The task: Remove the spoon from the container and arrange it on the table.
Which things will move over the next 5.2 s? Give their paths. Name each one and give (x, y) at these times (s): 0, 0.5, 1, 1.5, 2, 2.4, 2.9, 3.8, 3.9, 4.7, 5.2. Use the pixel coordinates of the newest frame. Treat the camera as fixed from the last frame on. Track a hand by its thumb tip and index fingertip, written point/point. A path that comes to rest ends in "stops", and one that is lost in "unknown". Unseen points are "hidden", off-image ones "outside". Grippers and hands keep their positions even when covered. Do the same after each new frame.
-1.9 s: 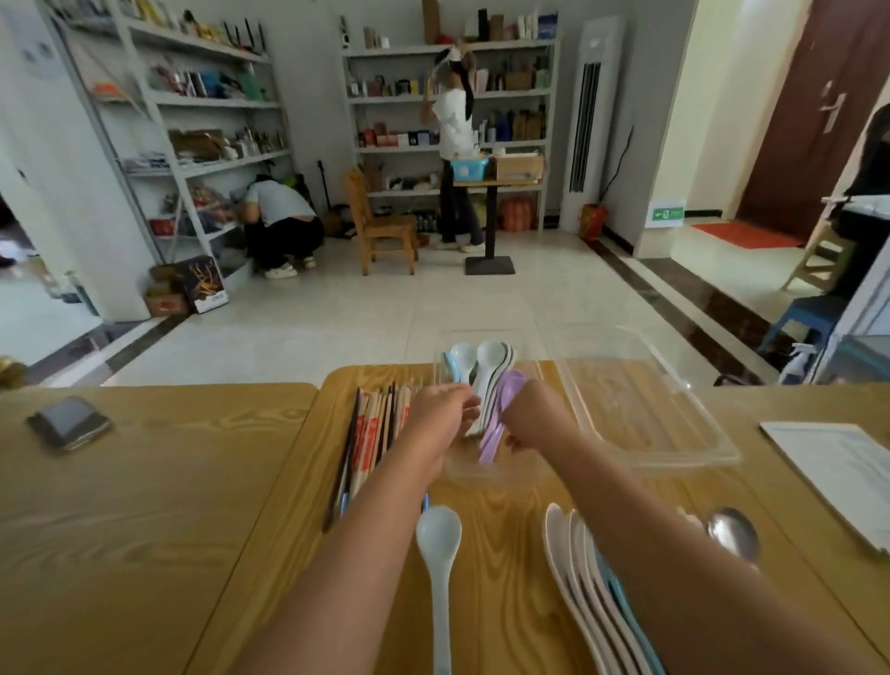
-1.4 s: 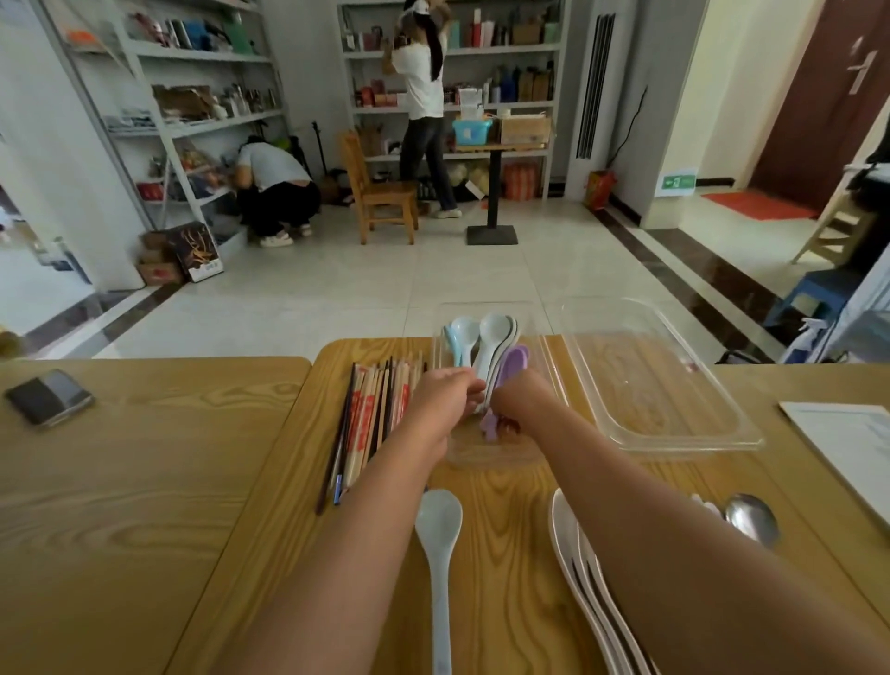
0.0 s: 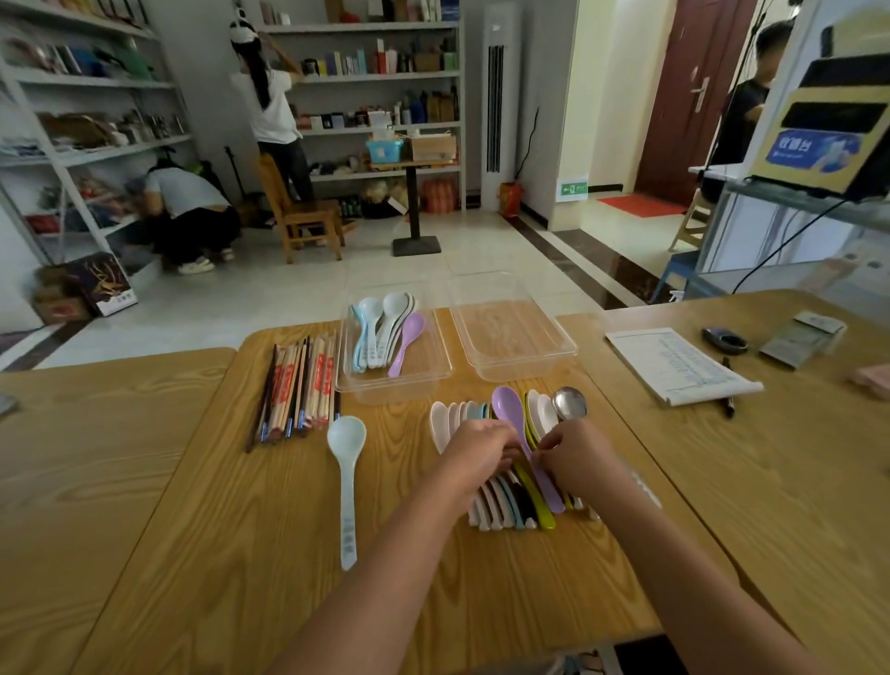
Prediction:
purple plastic spoon: (524, 444) (528, 461) stops
purple plastic spoon: (405, 344) (405, 344) (405, 344) (402, 341) (435, 352) (474, 364) (584, 423) (577, 452) (579, 453) hidden hidden
left hand: (511, 432)/(526, 439) (502, 430)/(515, 436) (453, 394)/(463, 396) (365, 325)/(375, 331) (362, 314)/(375, 324) (426, 364)/(453, 374) (527, 418)/(536, 427) (513, 423)/(523, 430) (507, 416)/(519, 423) (342, 310)/(354, 311) (319, 317)/(332, 315)
right hand: (541, 466)/(537, 470) (529, 444)/(526, 451) (489, 404)/(486, 409) (385, 358)/(405, 339) (402, 331)/(401, 337) (473, 382)/(462, 373) (608, 443)/(593, 435) (575, 458)/(564, 455) (575, 447)/(561, 456) (378, 331)/(385, 335) (367, 307)/(368, 312)

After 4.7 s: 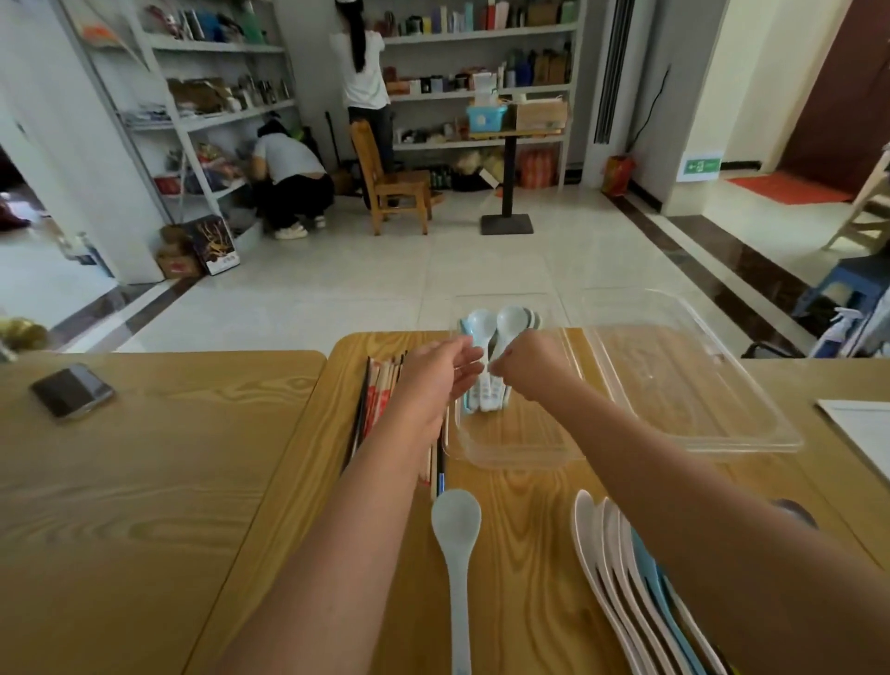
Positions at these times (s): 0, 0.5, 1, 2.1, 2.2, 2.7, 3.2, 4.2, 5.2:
blue plastic spoon: (466, 363) (472, 362) (641, 366) (788, 583) (812, 589) stops
white spoon with patterned handle: hidden hidden (483, 355) (483, 355) (483, 355) (483, 355) (476, 355) (517, 613) (490, 590)
left hand: (462, 345)/(475, 344) (429, 348)/(446, 346) (535, 384)/(561, 385) (720, 573)/(745, 580) (712, 561)/(737, 568) (495, 374)/(510, 376) (432, 363)/(445, 362) (479, 596)/(506, 601) (456, 546)/(473, 538)
right hand: (498, 367)/(505, 372) (482, 329)/(484, 336) (633, 339)/(643, 361) (817, 552)/(835, 579) (790, 537)/(797, 566) (546, 370)/(552, 392) (476, 354)/(482, 357) (521, 614)/(514, 617) (506, 561)/(504, 539)

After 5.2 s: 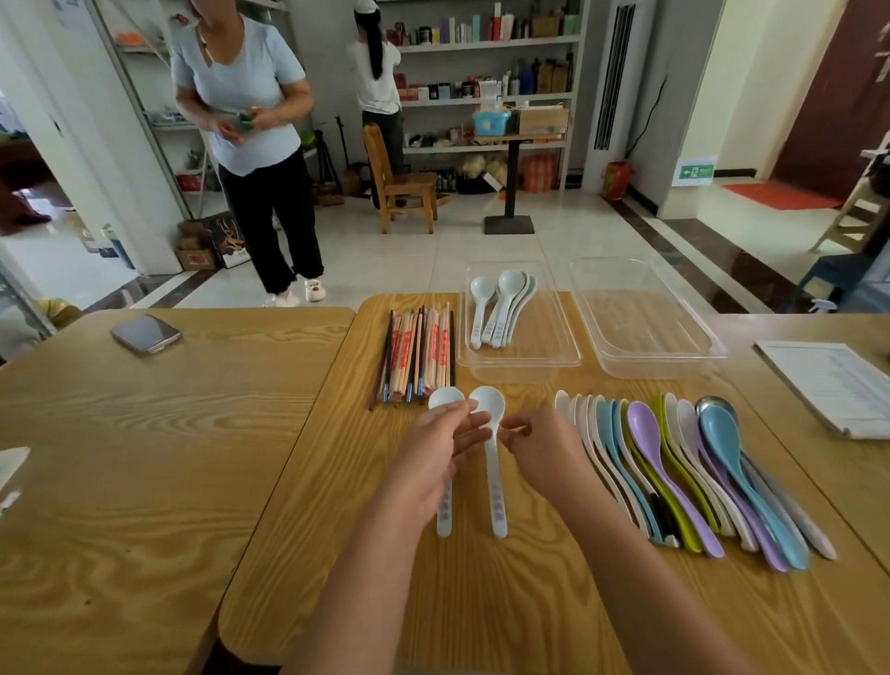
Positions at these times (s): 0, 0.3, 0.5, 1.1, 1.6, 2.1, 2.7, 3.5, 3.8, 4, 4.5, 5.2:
white spoon with patterned handle: hidden hidden hidden (526, 310) (525, 350) (448, 455) (443, 454) (445, 461) stops
white spoon with patterned handle: hidden hidden hidden hidden hidden hidden hidden hidden (513, 314) (514, 315) (538, 304) (503, 456)
left hand: (467, 405)/(480, 406) (481, 319)/(495, 321) (489, 294)/(497, 297) (487, 291)/(494, 296) (465, 339)/(481, 339) (413, 444)/(422, 431) (432, 444)/(439, 434) (486, 284)/(491, 285) (493, 287)/(498, 292) (490, 289)/(489, 295) (485, 293)/(490, 298) (513, 421)/(501, 406)
right hand: (503, 428)/(502, 419) (530, 326)/(525, 332) (534, 306)/(527, 315) (526, 304)/(526, 301) (523, 360)/(525, 374) (444, 461)/(446, 480) (450, 463)/(449, 477) (528, 309)/(524, 316) (516, 314)/(513, 317) (515, 313)/(514, 317) (546, 313)/(540, 321) (507, 470)/(500, 485)

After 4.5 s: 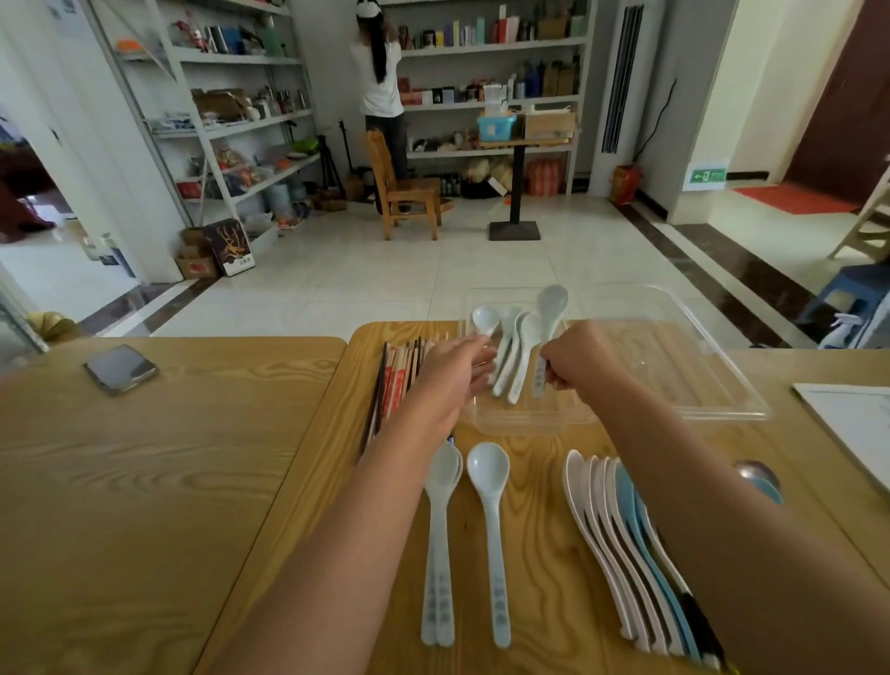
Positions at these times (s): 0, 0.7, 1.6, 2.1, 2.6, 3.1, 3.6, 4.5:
white spoon with patterned handle: (547, 341) (508, 529) (542, 546) stops
white spoon with patterned handle: (524, 356) (524, 356) (524, 356) (528, 362) (525, 354) (497, 494) (489, 539) (492, 544)
left hand: (486, 341)/(492, 343) (518, 511)/(504, 481) (505, 440)/(506, 426) (496, 332)/(506, 338) (479, 326)/(481, 326) (434, 392)/(454, 394) (442, 412)/(458, 412) (430, 392)/(451, 389)
right hand: (556, 358)/(549, 369) (512, 560)/(503, 577) (567, 457)/(568, 482) (535, 366)/(530, 366) (533, 356)/(528, 358) (500, 505)/(502, 522) (502, 557)/(495, 568) (505, 484)/(513, 500)

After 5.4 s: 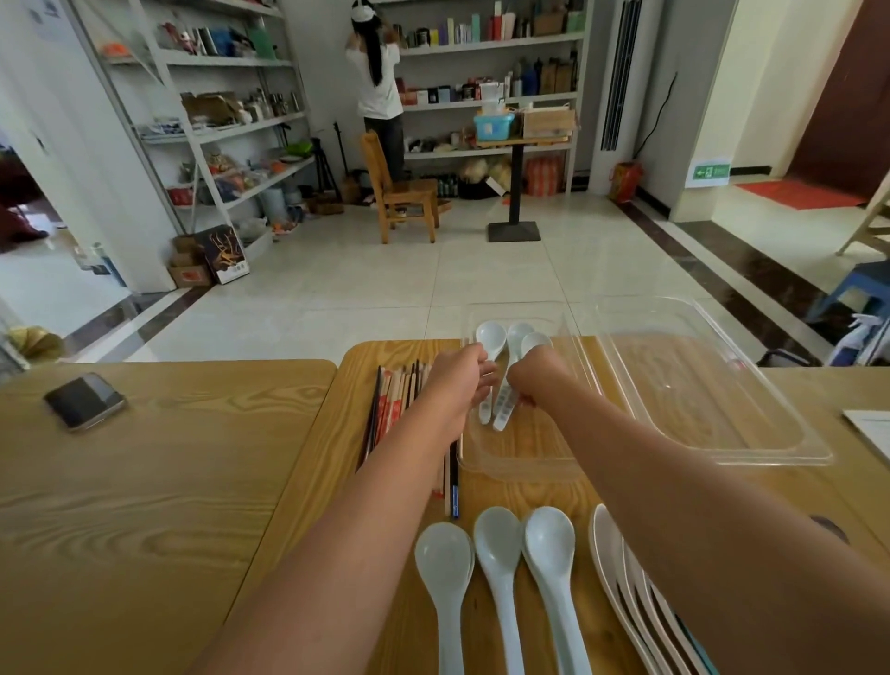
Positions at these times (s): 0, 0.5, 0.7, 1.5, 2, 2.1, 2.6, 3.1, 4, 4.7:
white spoon with patterned handle: (519, 379) (551, 390) (563, 585) (509, 626) stops
white spoon with patterned handle: (509, 366) (509, 366) (509, 366) (509, 366) (509, 366) (509, 366) (509, 369) (550, 355) (579, 620) (582, 616)
left hand: (479, 354)/(490, 359) (436, 373)/(471, 373) (424, 514)/(466, 499) (465, 601)/(487, 582) (447, 520)/(472, 518) (445, 450)/(470, 450) (454, 365)/(469, 369) (441, 385)/(467, 386) (554, 644)/(575, 637) (483, 529)/(504, 515)
right hand: (516, 377)/(522, 385) (547, 393)/(550, 413) (568, 604)/(576, 647) (519, 639)/(518, 630) (513, 555)/(522, 534) (519, 475)/(527, 481) (508, 379)/(511, 385) (553, 379)/(555, 398) (597, 665)/outside (574, 552)/(578, 543)

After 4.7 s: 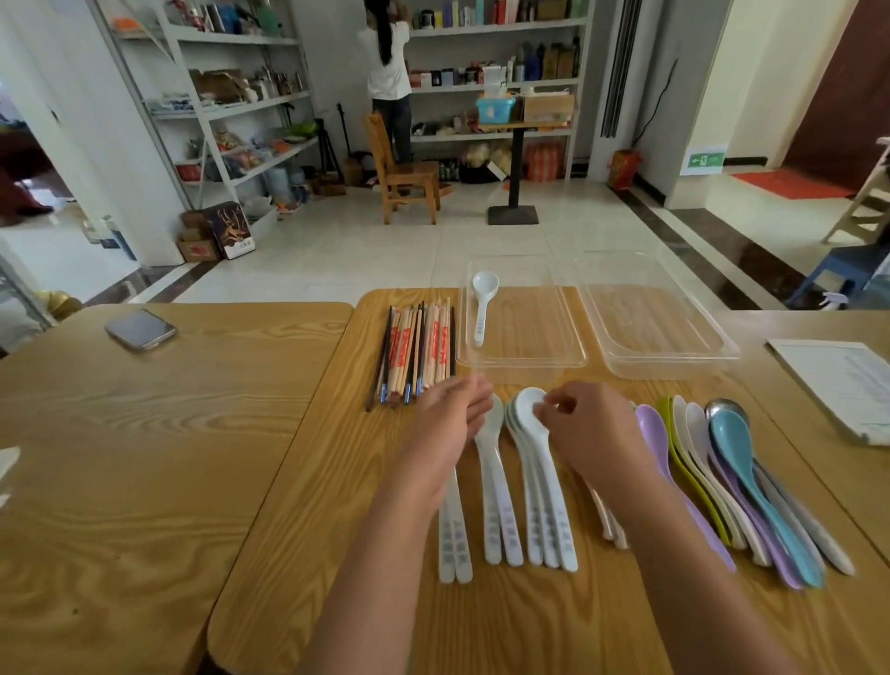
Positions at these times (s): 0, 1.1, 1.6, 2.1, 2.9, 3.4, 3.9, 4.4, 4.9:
white spoon with patterned handle: (483, 308) (495, 292) (509, 465) (497, 467) (499, 468) (499, 468) (499, 468) (499, 468) hidden
white spoon with patterned handle: hidden (480, 309) (480, 309) (480, 309) (480, 309) (480, 306) (505, 280) (523, 469) (503, 469)
left hand: (474, 376)/(489, 376) (436, 295)/(449, 299) (453, 444)/(471, 439) (481, 440)/(498, 465) (447, 326)/(463, 336) (444, 290)/(451, 302) (440, 282)/(451, 292) (460, 467)/(477, 458) (485, 442)/(505, 440)
right hand: (539, 402)/(543, 403) (489, 287)/(495, 295) (507, 478)/(520, 509) (508, 477)/(506, 495) (512, 331)/(514, 338) (485, 323)/(485, 319) (502, 293)/(509, 301) (523, 501)/(540, 534) (508, 485)/(518, 498)

